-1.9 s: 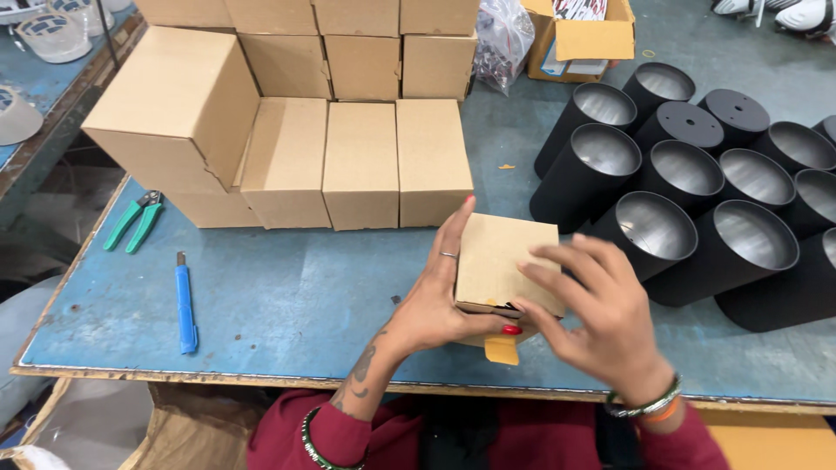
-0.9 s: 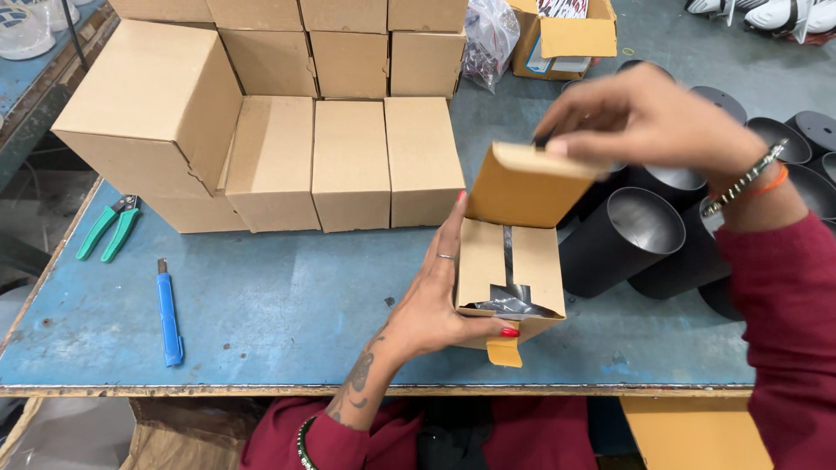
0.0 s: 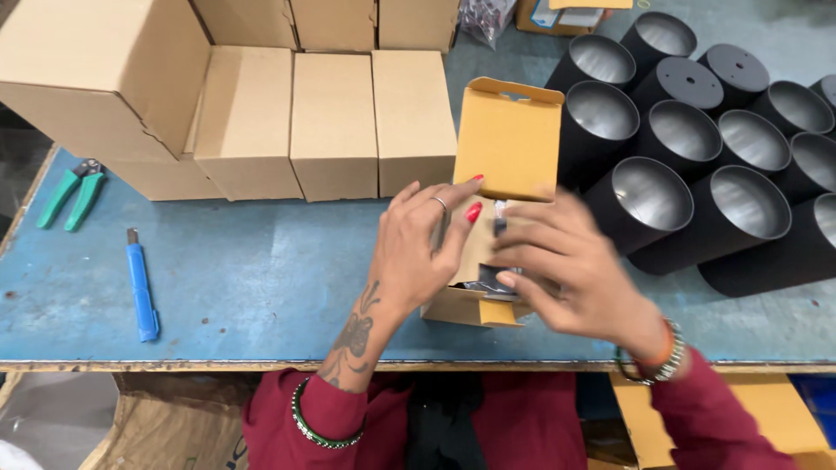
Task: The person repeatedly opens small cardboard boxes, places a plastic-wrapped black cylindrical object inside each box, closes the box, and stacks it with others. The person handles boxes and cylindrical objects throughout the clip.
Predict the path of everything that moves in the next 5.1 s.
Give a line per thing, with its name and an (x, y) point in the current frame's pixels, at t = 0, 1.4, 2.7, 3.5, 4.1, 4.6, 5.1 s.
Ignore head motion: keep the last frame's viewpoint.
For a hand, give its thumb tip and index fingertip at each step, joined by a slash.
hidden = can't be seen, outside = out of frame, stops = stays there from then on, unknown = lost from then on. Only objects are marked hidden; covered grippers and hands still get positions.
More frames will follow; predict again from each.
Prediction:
small cardboard box: (494, 255) (492, 273) (488, 293) (483, 275) (471, 271) (458, 259) (450, 245)
black metal cylinder: hidden (492, 257) (497, 262) (503, 248) (517, 231) outside outside
clear plastic bag: (489, 278) (492, 247) (509, 245) (487, 237) (500, 204) stops
left hand: (465, 215)/(478, 184) (491, 247)/(452, 229) (461, 268)/(471, 264) (461, 331)/(395, 176) (478, 318)/(449, 187) (457, 313)/(455, 256) (461, 298)/(447, 254)
right hand: (506, 272)/(500, 256) (515, 215)/(534, 208) (505, 290)/(510, 284) (470, 291)/(515, 213) (526, 271)/(554, 154) outside outside

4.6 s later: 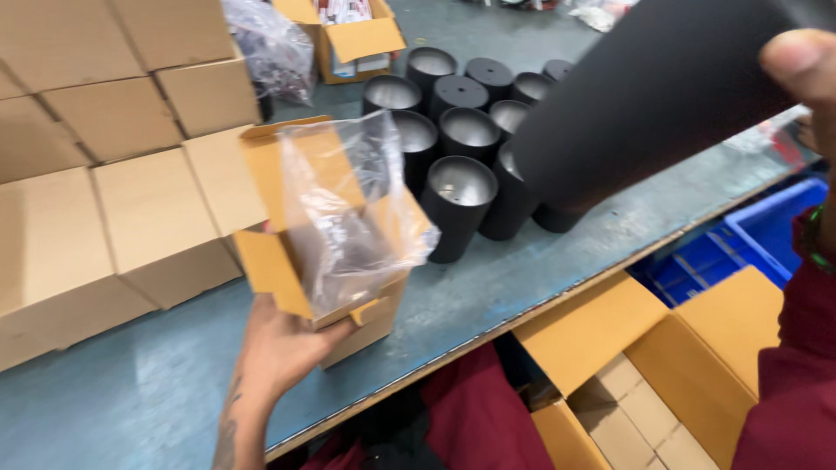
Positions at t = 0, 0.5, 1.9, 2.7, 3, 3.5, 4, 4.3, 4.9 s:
small cardboard box: (340, 281) (331, 272) (340, 273) (360, 263) (355, 270) (361, 264) (362, 269) (356, 268) (348, 263)
black metal cylinder: (660, 104) (670, 177) (634, 155) hidden hidden hidden hidden hidden hidden
clear plastic bag: (353, 215) (353, 215) (353, 215) (352, 235) (362, 225) (367, 236) hidden hidden hidden
left hand: (356, 326)/(337, 280) (356, 313)/(333, 282) (346, 324)/(318, 285) (367, 318)/(282, 224) (363, 322)/(317, 227) (364, 318)/(321, 237) (365, 319)/(311, 228) (362, 307)/(306, 226) (328, 292)/(327, 259)
right hand: (723, 67)/(739, 35) (674, 156)/(729, 134) (555, 275)/(546, 249) (365, 268)/(358, 271) (380, 266)/(359, 272) (419, 217)/(405, 181) (377, 219)/(370, 207) (399, 259)/(386, 234) (388, 271)/(382, 255)

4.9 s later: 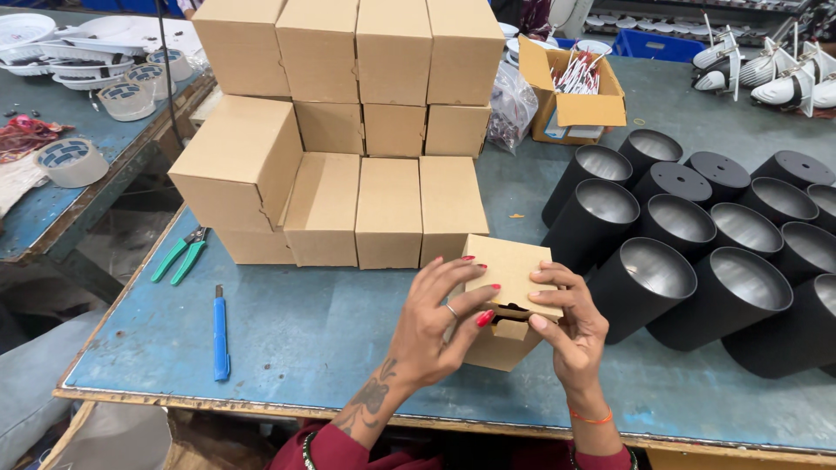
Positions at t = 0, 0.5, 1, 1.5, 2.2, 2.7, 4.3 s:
small cardboard box: (504, 298) (500, 294) (499, 294) (499, 295) (500, 298) (521, 201) (306, 170)
left hand: (481, 316)/(492, 287) (487, 322)/(489, 297) (487, 322)/(483, 298) (479, 314)/(479, 292) (488, 318)/(484, 294) (442, 300)/(446, 290) (472, 422)/(485, 402)
right hand: (534, 320)/(535, 304) (523, 320)/(527, 305) (514, 321)/(522, 305) (489, 329)/(517, 307) (502, 323)/(503, 240) (523, 289)/(555, 167) unknown

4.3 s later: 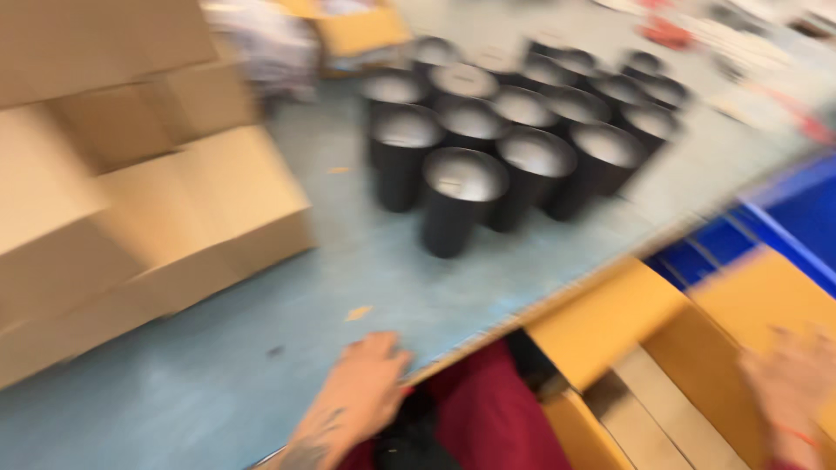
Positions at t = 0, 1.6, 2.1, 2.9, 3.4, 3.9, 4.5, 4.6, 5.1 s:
small cardboard box: hidden hidden hidden (650, 338) (339, 336) (321, 287) (326, 288) (327, 286) (320, 290)
left hand: (398, 391)/(403, 366) (420, 348)/(418, 341) (405, 357)/(405, 345) (393, 340)/(383, 288) (349, 386)/(298, 256) (354, 330)/(238, 244) (362, 327)/(236, 252) (359, 325)/(241, 249) (355, 328)/(241, 241)

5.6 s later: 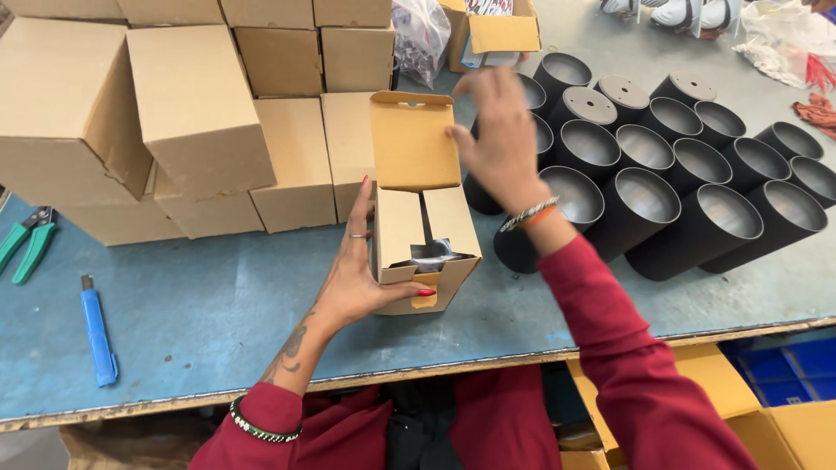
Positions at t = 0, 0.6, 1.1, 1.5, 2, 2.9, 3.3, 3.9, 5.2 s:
small cardboard box: (422, 242) (418, 247) (449, 236) (434, 249) (432, 248) (478, 225) (447, 225) (462, 220) (459, 215)
black metal cylinder: hidden hidden (445, 232) (445, 232) (420, 236) (500, 213) (686, 149) outside (811, 297)
clear plastic bag: (434, 252) (434, 252) (434, 252) (434, 252) hidden hidden (724, 163) (795, 232) (557, 348)
left hand: (427, 294)/(363, 176) (417, 186)/(413, 154) (444, 227)/(434, 163) (410, 202)/(415, 142) (406, 214)/(356, 144) (488, 285)/(461, 164) (470, 263)/(436, 151) (462, 261)/(443, 155) (495, 357)/(501, 334)
right hand: (447, 130)/(460, 99) (429, 217)/(424, 169) (510, 201)/(490, 179) (454, 218)/(451, 204) (401, 252)/(424, 247) (475, 252)/(486, 261) (748, 129)/(705, 168) outside (829, 259)/outside

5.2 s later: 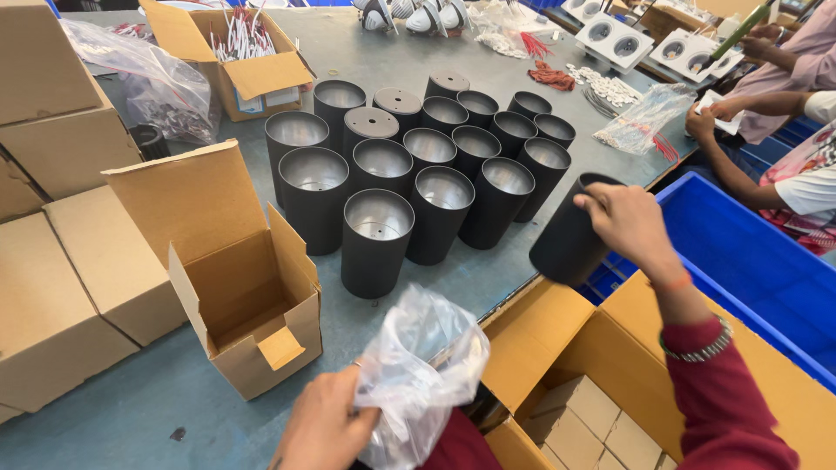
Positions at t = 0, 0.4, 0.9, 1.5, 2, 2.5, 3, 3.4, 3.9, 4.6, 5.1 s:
small cardboard box: (246, 300) (246, 300) (246, 300) (246, 300) (246, 300) (261, 314) (277, 329) (273, 333) (273, 330) (285, 342) (280, 341)
black metal cylinder: (577, 231) (549, 211) (559, 208) (527, 196) (527, 196) (527, 196) (527, 196) (527, 196) (527, 196) hidden hidden
clear plastic bag: (418, 372) (408, 345) (124, 296) (61, 276) (317, 200) (254, 240) (258, 297) (274, 313) (281, 315) hidden hidden
left hand: (375, 404)/(374, 377) (368, 389)/(366, 352) (252, 349)/(206, 311) (157, 363)/(49, 357) (283, 327)/(219, 279) (266, 351)/(177, 269) (299, 363)/(255, 297) (297, 372)/(214, 280) (299, 368)/(254, 305) (244, 390)/(219, 327) (252, 364)/(252, 322)
right hand: (579, 196)/(594, 203) (556, 220)/(573, 183) (550, 231)/(607, 188) (502, 153)/(523, 117) (369, 236)/(341, 205) (261, 376)/(268, 306) (296, 339)/(284, 295) (289, 386)/(281, 334) (306, 264)/(288, 222) (321, 339)/(302, 305) (318, 353)/(307, 328)

